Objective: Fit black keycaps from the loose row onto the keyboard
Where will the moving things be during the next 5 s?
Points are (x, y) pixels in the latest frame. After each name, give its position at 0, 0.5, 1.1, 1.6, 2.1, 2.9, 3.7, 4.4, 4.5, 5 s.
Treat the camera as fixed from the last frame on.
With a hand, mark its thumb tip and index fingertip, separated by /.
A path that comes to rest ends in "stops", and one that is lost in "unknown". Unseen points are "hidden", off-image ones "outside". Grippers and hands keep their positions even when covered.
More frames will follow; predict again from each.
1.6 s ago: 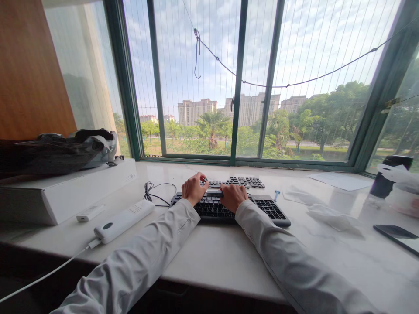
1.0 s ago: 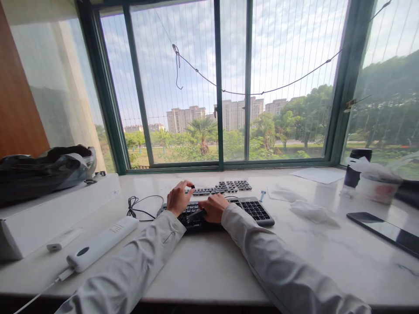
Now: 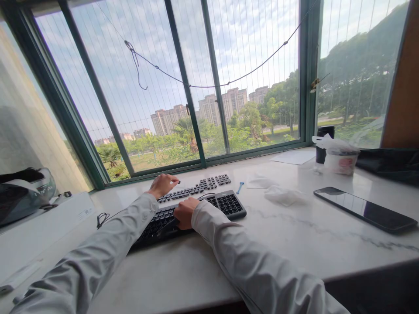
dark cleaning brush with prying tip: (170, 223) (171, 220) (170, 221) (171, 221) (170, 222) (169, 224) (201, 180) (195, 188) stops
black keycap: (179, 182) (191, 185) (192, 186) (191, 187) (191, 187) hidden hidden hidden hidden hidden
left hand: (179, 182)/(179, 182) (193, 184)/(192, 185) (194, 186)/(193, 186) (193, 184)/(193, 185) (193, 185)/(193, 185) (189, 181)/(190, 181) (181, 213)/(181, 211) stops
right hand: (176, 226)/(180, 218) (176, 225)/(180, 219) (174, 226)/(180, 219) (175, 226)/(180, 219) (175, 226)/(180, 220) (176, 225)/(181, 219) (190, 178)/(196, 186) (185, 184)/(188, 192) stops

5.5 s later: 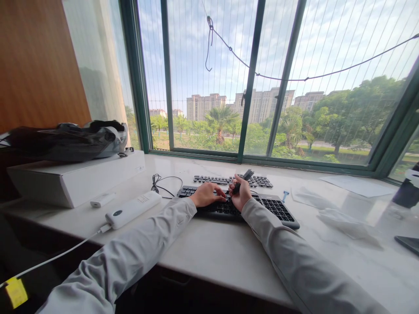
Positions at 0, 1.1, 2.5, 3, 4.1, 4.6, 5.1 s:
dark cleaning brush with prying tip: (243, 181) (238, 180) (236, 181) (236, 180) (251, 173) (230, 183) (229, 186)
black keycap: hidden hidden hidden (222, 195) (224, 189) (219, 181) (218, 184)
left hand: (227, 201)/(226, 198) (227, 200)/(223, 199) (226, 200)/(223, 199) (225, 199)/(223, 198) (225, 191)/(223, 189) (222, 184)/(221, 182) (222, 189)/(220, 184)
right hand: (236, 173)/(236, 183) (226, 177)/(233, 189) (224, 180)/(232, 190) (223, 180)/(232, 190) (241, 170)/(244, 182) (224, 184)/(227, 190) (223, 187)/(225, 187)

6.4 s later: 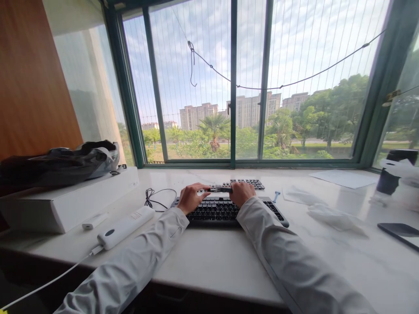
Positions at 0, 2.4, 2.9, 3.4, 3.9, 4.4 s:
dark cleaning brush with prying tip: (225, 189) (241, 192) stops
black keycap: (209, 189) (220, 180) hidden hidden hidden hidden
left hand: (210, 193)/(211, 188) (224, 180)/(222, 180) (223, 198)/(221, 197) stops
right hand: (231, 191)/(232, 191) (245, 198)/(246, 194) unknown

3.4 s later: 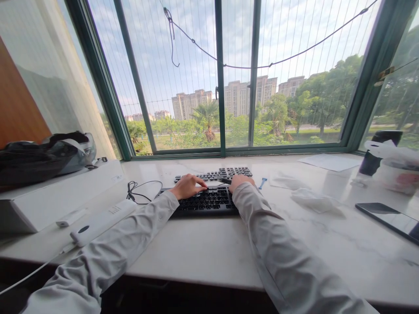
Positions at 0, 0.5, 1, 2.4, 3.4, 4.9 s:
dark cleaning brush with prying tip: (227, 181) (227, 182) (227, 182) (226, 181) (217, 170) (206, 173)
left hand: (206, 188)/(207, 188) (203, 190)/(207, 189) (206, 188)/(208, 186) (204, 185)/(209, 183) (198, 198)/(198, 194) (196, 197)/(198, 193)

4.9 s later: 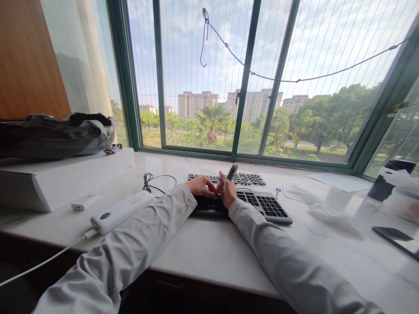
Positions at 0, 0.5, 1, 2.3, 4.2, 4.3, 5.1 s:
left hand: (217, 198)/(217, 195) (217, 199)/(215, 196) (217, 198)/(217, 194) (216, 199)/(217, 195) (216, 200)/(215, 197) (215, 200)/(215, 197) (215, 179)/(215, 175)

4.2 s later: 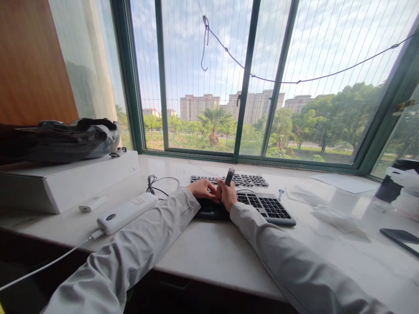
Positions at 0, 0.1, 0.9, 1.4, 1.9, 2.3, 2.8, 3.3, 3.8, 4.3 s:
dark cleaning brush with prying tip: (228, 180) (228, 180) (228, 180) (227, 183) (236, 179) (231, 183) (224, 189) stops
left hand: (218, 202)/(217, 199) (217, 202)/(218, 198) (217, 180)/(217, 177) (217, 180)/(218, 176) (216, 179)/(215, 176) (215, 179)/(214, 177) (216, 179)/(218, 177) (218, 182)/(219, 180) stops

